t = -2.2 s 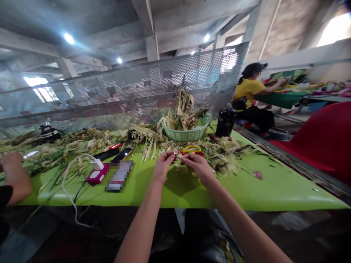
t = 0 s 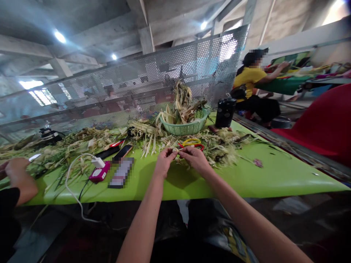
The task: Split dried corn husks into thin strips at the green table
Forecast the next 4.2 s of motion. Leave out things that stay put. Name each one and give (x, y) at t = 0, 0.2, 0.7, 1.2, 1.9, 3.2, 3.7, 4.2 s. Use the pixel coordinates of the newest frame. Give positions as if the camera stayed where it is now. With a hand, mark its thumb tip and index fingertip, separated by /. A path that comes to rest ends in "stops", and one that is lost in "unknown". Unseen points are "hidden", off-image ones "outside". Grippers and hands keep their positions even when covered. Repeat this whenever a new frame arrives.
left hand: (178, 152)/(176, 152) (179, 152)/(176, 152) (174, 150)/(171, 152) (176, 151)/(174, 152) (174, 149)/(173, 151) (180, 154)/(178, 149) (173, 150)/(169, 148) (175, 151)/(171, 148)

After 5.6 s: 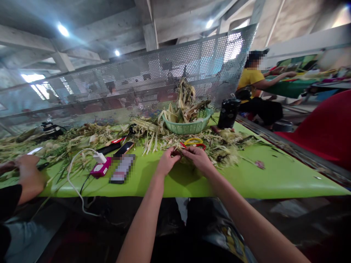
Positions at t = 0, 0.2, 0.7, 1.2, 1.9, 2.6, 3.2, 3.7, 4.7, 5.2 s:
left hand: (182, 156)/(181, 152) (182, 156)/(182, 150) (181, 152)/(180, 151) (175, 147)/(173, 147) (174, 148)/(171, 147) (169, 147)/(166, 147) (172, 148)/(169, 147) (169, 148)/(167, 146) (172, 148)/(169, 147) (181, 152)/(177, 150)

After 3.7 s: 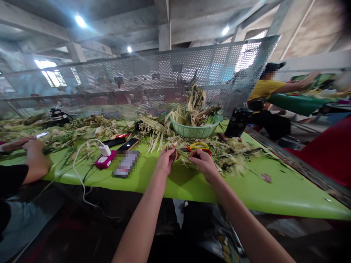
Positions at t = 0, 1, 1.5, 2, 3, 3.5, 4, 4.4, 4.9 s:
dried corn husk piece: (182, 153) (183, 150) (186, 154) stops
left hand: (175, 149)/(173, 147) (179, 149)/(176, 148) (188, 155)/(184, 152) (188, 157)/(185, 155) (190, 160)/(188, 156) (189, 158)/(188, 156) (192, 157)/(190, 158) stops
right hand: (188, 157)/(191, 157) (191, 152)/(190, 155) (190, 153)/(191, 158) (191, 153)/(194, 158) (193, 151)/(193, 155) (194, 150)/(194, 154) (192, 151)/(192, 155) stops

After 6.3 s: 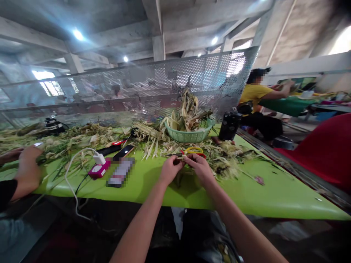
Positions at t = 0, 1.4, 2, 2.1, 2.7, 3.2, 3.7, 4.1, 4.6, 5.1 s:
left hand: (186, 162)/(182, 164) (184, 163)/(182, 164) (182, 158)/(180, 158) (181, 158)/(179, 158) (181, 157)/(179, 158) stops

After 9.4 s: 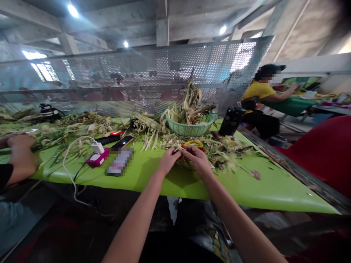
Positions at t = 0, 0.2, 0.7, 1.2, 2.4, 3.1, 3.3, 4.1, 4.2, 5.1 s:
dried corn husk piece: (181, 150) (181, 151) (183, 151) (190, 154) (188, 152) (184, 151) stops
left hand: (183, 152)/(183, 151) (187, 158)/(186, 152) (186, 158)/(185, 158) (189, 160)/(187, 154) (178, 147)/(178, 148) (184, 153)/(182, 154) (183, 154)/(182, 153) stops
right hand: (183, 151)/(184, 150) (184, 150)/(185, 151) (186, 150)/(187, 152) (195, 145)/(195, 148) (194, 146)/(195, 147) (185, 150)/(186, 152) (185, 150)/(186, 152) (185, 150)/(186, 152) (185, 150)/(186, 153) (188, 148)/(188, 148)

